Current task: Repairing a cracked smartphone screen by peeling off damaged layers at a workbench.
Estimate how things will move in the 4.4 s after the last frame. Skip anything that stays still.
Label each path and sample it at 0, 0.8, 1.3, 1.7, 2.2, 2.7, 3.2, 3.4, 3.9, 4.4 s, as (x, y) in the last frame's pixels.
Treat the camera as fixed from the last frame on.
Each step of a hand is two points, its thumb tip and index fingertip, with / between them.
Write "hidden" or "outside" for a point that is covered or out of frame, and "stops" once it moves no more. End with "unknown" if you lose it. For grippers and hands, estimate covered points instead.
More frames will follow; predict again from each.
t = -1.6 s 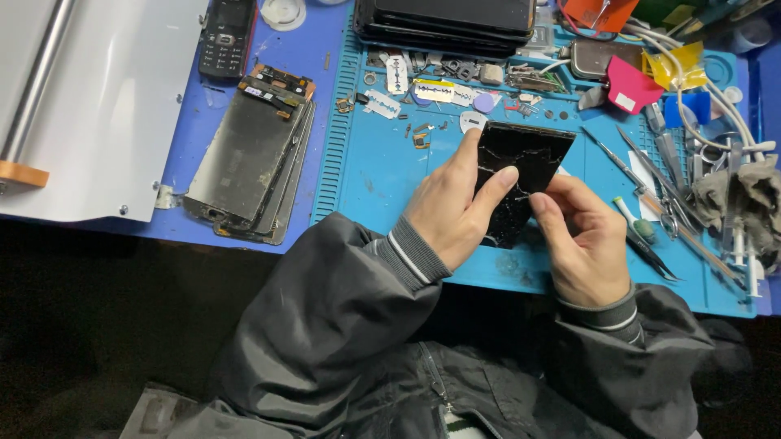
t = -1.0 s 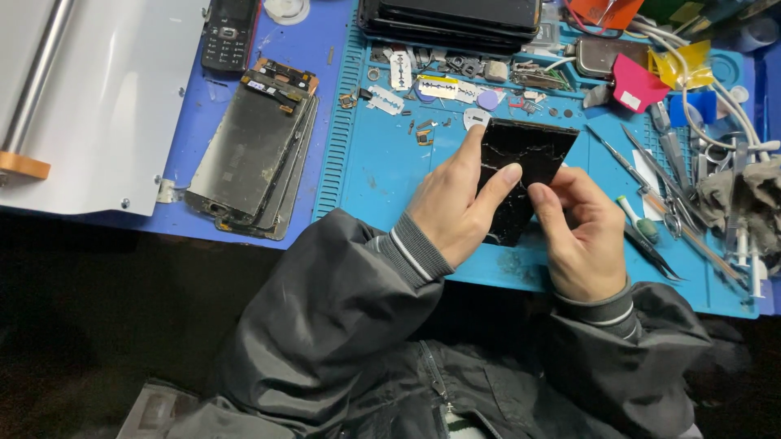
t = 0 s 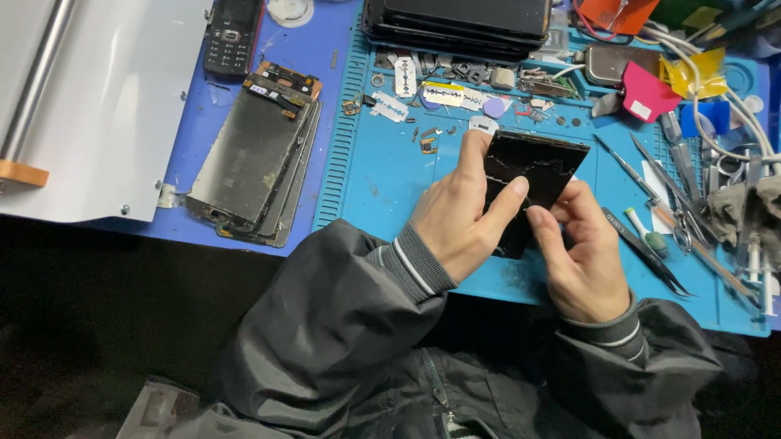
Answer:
left hand: (514, 188)/(495, 140) (517, 215)/(505, 144) (527, 207)/(497, 126) (531, 228)/(515, 155) (510, 202)/(494, 150) (508, 185)/(498, 150) (515, 183)/(500, 147) (511, 180)/(502, 146) (512, 180)/(505, 153) (512, 183)/(500, 149)
right hand: (531, 219)/(533, 193) (538, 216)/(532, 192) (529, 233)/(529, 186) (532, 214)/(531, 196) (533, 222)/(531, 191) (534, 190)/(523, 168) (541, 188)/(525, 159) (523, 198)/(525, 154) (523, 204)/(528, 154) (524, 208)/(536, 152)

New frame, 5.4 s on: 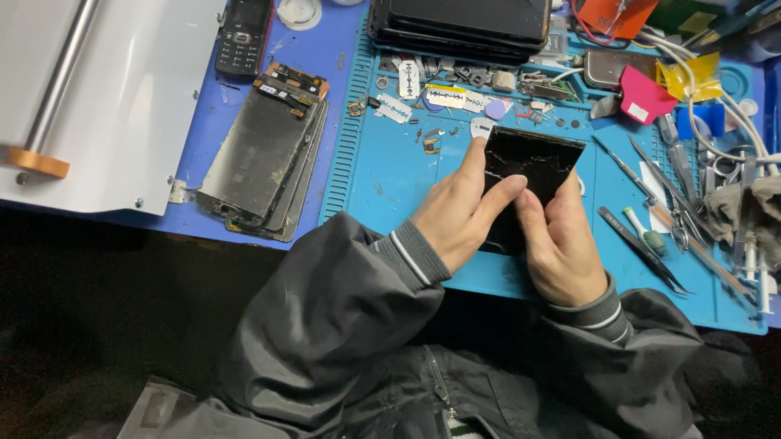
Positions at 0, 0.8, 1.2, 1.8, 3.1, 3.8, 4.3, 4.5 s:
left hand: (521, 182)/(503, 151) (524, 190)/(493, 142) (509, 212)/(492, 140) (513, 197)/(500, 146) (526, 204)/(517, 153) (503, 210)/(489, 136) (522, 200)/(502, 147) (515, 206)/(497, 139)
right hand: (519, 193)/(517, 148) (518, 202)/(525, 143) (538, 196)/(527, 157) (506, 236)/(526, 161) (524, 196)/(523, 150) (525, 193)/(515, 155) (512, 233)/(526, 155) (539, 198)/(523, 155)

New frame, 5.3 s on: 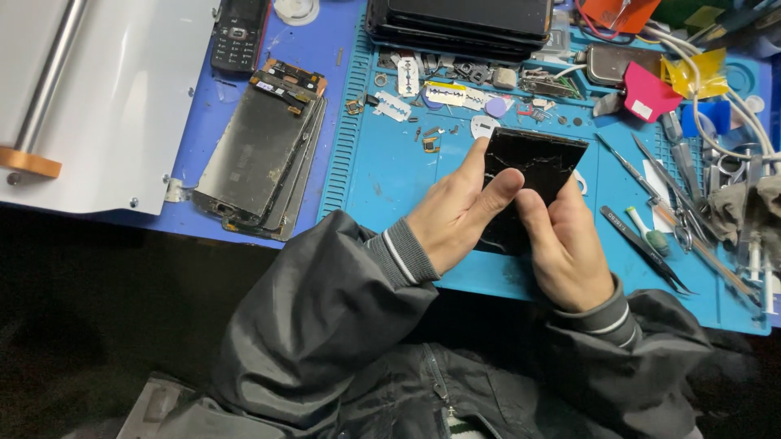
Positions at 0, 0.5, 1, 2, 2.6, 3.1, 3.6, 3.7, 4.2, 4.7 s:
left hand: (513, 179)/(515, 153) (525, 190)/(522, 158) (499, 203)/(492, 159) (496, 197)/(498, 167) (502, 193)/(501, 163) (496, 192)/(496, 149) (499, 203)/(492, 163) (497, 203)/(489, 164) (505, 198)/(503, 152) (514, 200)/(503, 152)
right hand: (527, 197)/(516, 151) (513, 227)/(520, 156) (531, 190)/(515, 169) (523, 192)/(521, 161) (498, 225)/(525, 163) (502, 199)/(517, 160) (522, 198)/(524, 162) (517, 195)/(521, 159) (508, 213)/(524, 161) (503, 215)/(525, 157)

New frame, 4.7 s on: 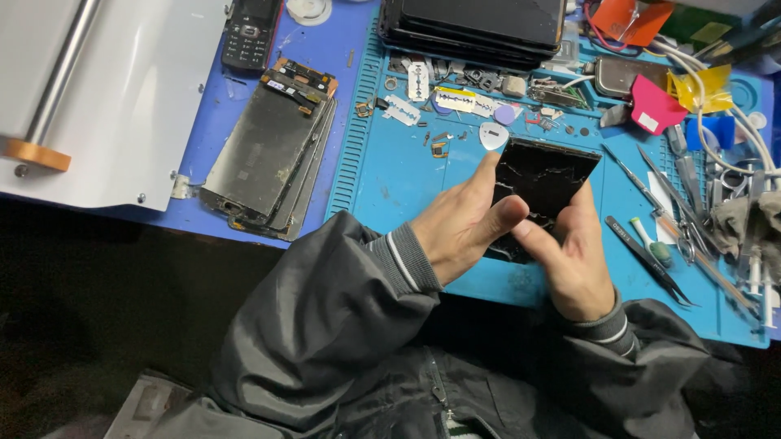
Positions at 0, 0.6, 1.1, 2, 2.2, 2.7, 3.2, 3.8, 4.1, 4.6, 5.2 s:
left hand: (529, 205)/(514, 157) (526, 204)/(500, 153) (512, 212)/(508, 154) (525, 204)/(504, 153) (524, 204)/(503, 151) (523, 205)/(512, 159) (519, 203)/(509, 154) (519, 203)/(510, 151) (527, 205)/(504, 150) (533, 211)/(506, 150) (533, 211)/(524, 168)
right hand: (512, 220)/(535, 162) (512, 220)/(530, 166) (510, 235)/(533, 172) (525, 207)/(529, 177) (517, 207)/(528, 170) (522, 206)/(528, 176) (517, 226)/(533, 174) (520, 212)/(529, 169) (524, 224)/(535, 174) (521, 232)/(530, 176) (520, 231)/(528, 167)

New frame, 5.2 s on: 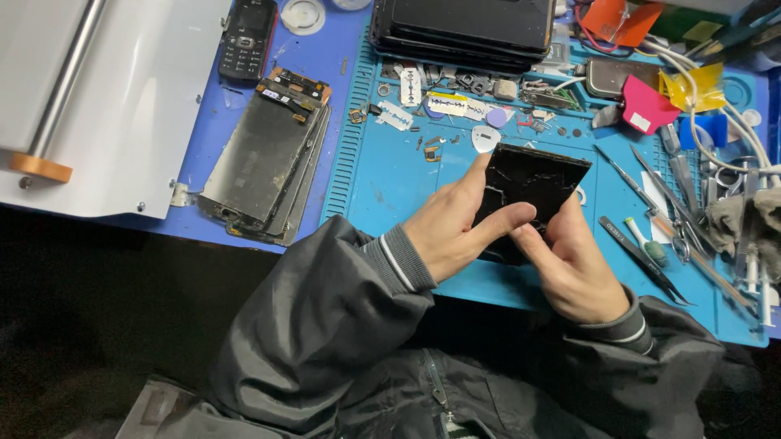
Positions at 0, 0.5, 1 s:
left hand: (525, 209)/(517, 168) (493, 218)/(494, 179) (507, 205)/(510, 172)
right hand: (515, 229)/(521, 166) (519, 213)/(519, 179) (518, 232)/(524, 159)

